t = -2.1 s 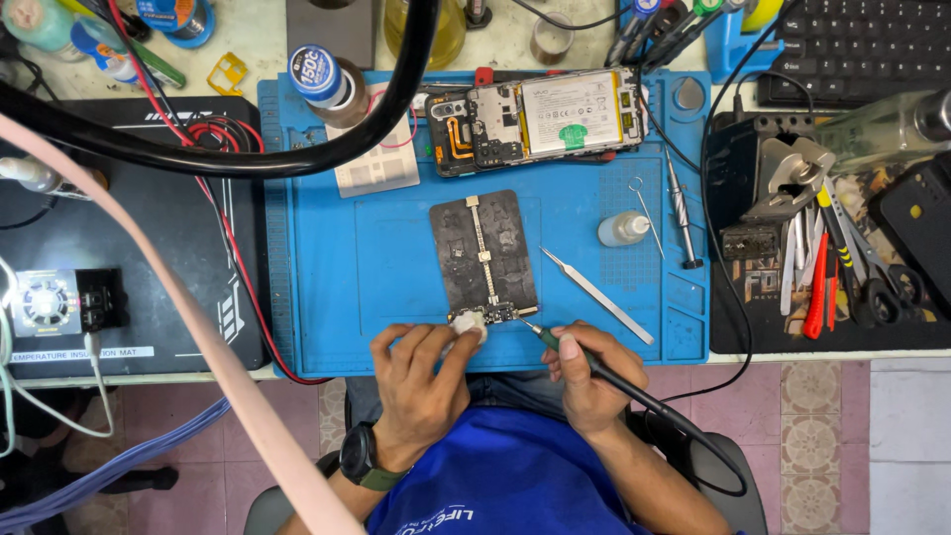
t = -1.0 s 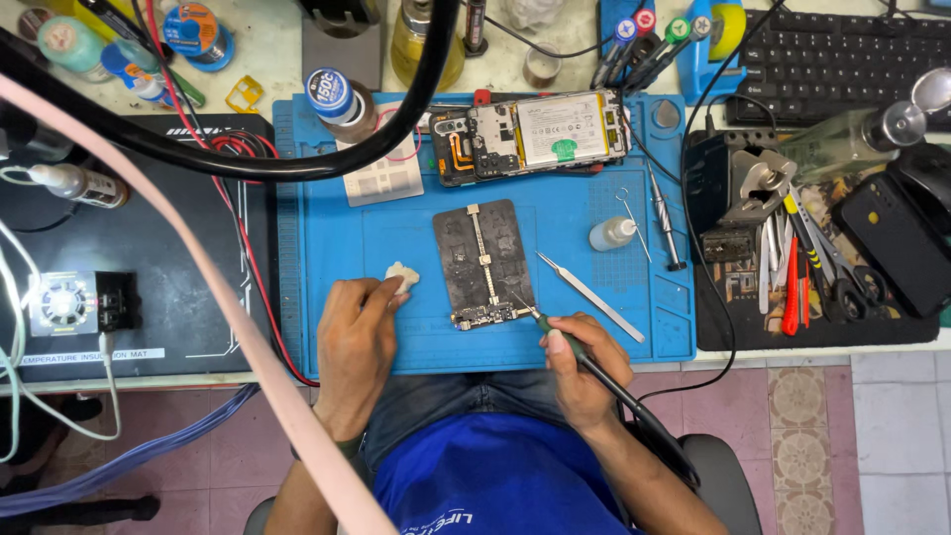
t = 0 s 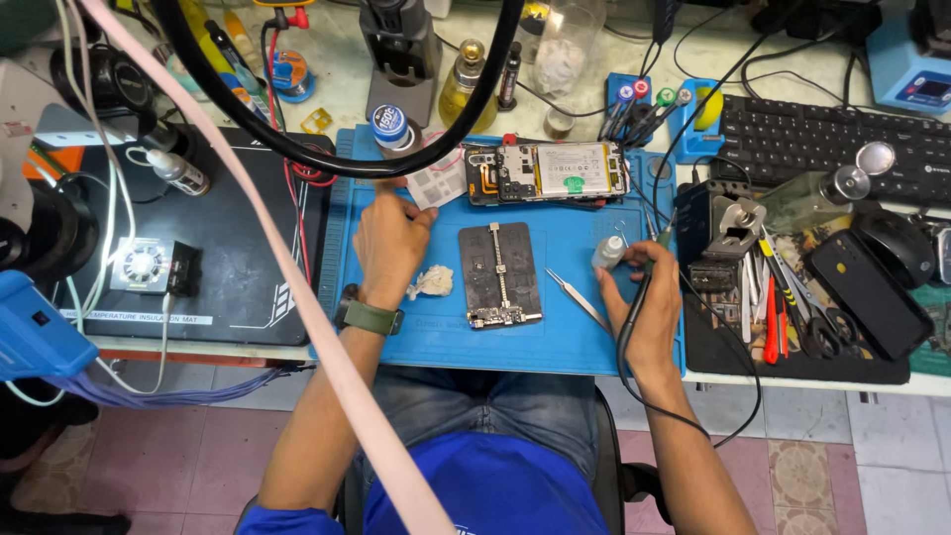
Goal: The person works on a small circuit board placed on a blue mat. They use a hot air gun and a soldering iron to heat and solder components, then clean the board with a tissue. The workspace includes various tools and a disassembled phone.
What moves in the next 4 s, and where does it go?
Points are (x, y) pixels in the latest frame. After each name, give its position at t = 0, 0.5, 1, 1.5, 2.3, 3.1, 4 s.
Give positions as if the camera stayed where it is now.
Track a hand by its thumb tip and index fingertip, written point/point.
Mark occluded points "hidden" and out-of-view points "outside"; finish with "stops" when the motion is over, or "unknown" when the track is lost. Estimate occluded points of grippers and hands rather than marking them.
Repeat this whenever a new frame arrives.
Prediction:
green-handled soldering iron: (642, 288) (646, 273) (642, 276) (648, 279) (645, 280) (632, 280) (620, 290)
small plastic dropper bottle: (608, 253) (610, 254) (607, 257) (613, 261) (611, 261) (595, 261) (574, 274)
thin metal stencil sheet: (438, 180) (441, 167) (442, 173) (460, 179) hidden (434, 177) (434, 177)
left hand: (432, 209)/(405, 193) (432, 177)/(428, 178) (433, 180)/(433, 185) (425, 178)/(465, 133) (462, 200)/(483, 133) (428, 243)/(431, 194) outside
right hand: (600, 271)/(636, 243) (595, 265)/(638, 235) (591, 266)/(634, 237) (596, 269)/(638, 240) (595, 272)/(636, 242) (588, 278)/(624, 244) (564, 284)/(610, 254)

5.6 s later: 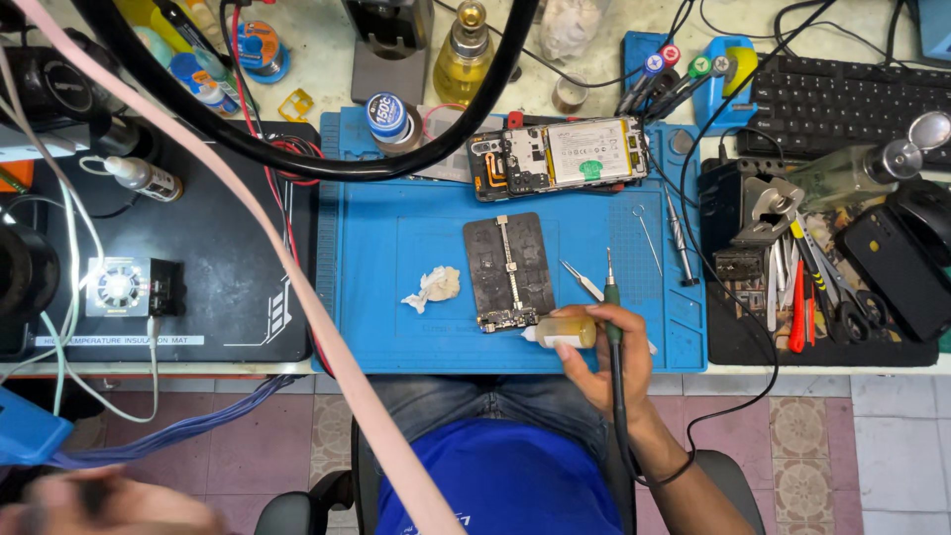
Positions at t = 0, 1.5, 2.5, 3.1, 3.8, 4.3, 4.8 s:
green-handled soldering iron: (614, 330) (604, 335) (595, 331) (598, 333) (608, 344) (652, 254) (676, 301)
small plastic dropper bottle: (563, 331) (558, 324) (551, 325) (553, 330) (565, 338) (610, 248) (603, 255)
thin solder wire: hidden (481, 383) hidden (485, 362) (487, 361) (496, 353) (502, 354)
left hand: (131, 497)/(111, 505) (481, 402)/(481, 400) (495, 373)/(486, 373) (485, 370)/(479, 372) (485, 372)/(481, 373) (493, 366)/(491, 362) (498, 372)/(497, 361)
right hand: (562, 345)/(597, 308) (557, 333)/(584, 312) (553, 331)/(576, 307) (555, 332)/(577, 311) (569, 337)/(592, 315) (597, 261)/(631, 241) (607, 290)/(655, 294)

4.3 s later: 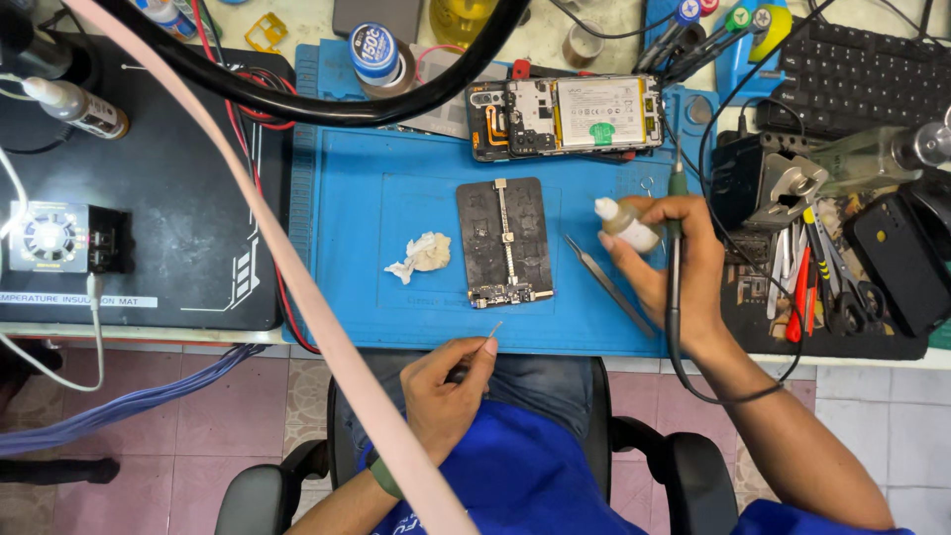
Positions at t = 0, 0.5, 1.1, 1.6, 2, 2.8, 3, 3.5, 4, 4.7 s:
green-handled soldering iron: (676, 238) (703, 294) (577, 336) (561, 374) (550, 375) stops
thin solder wire: (495, 330) (502, 333) (511, 346) (493, 324) stops
left hand: (492, 344)/(488, 339) (497, 352)/(496, 340) (502, 370)/(498, 352) (499, 331)/(490, 331) stops
right hand: (613, 239)/(654, 222) (625, 275)/(681, 286) (527, 343)/(554, 327) (546, 359)/(550, 337) (530, 356)/(536, 341) stops

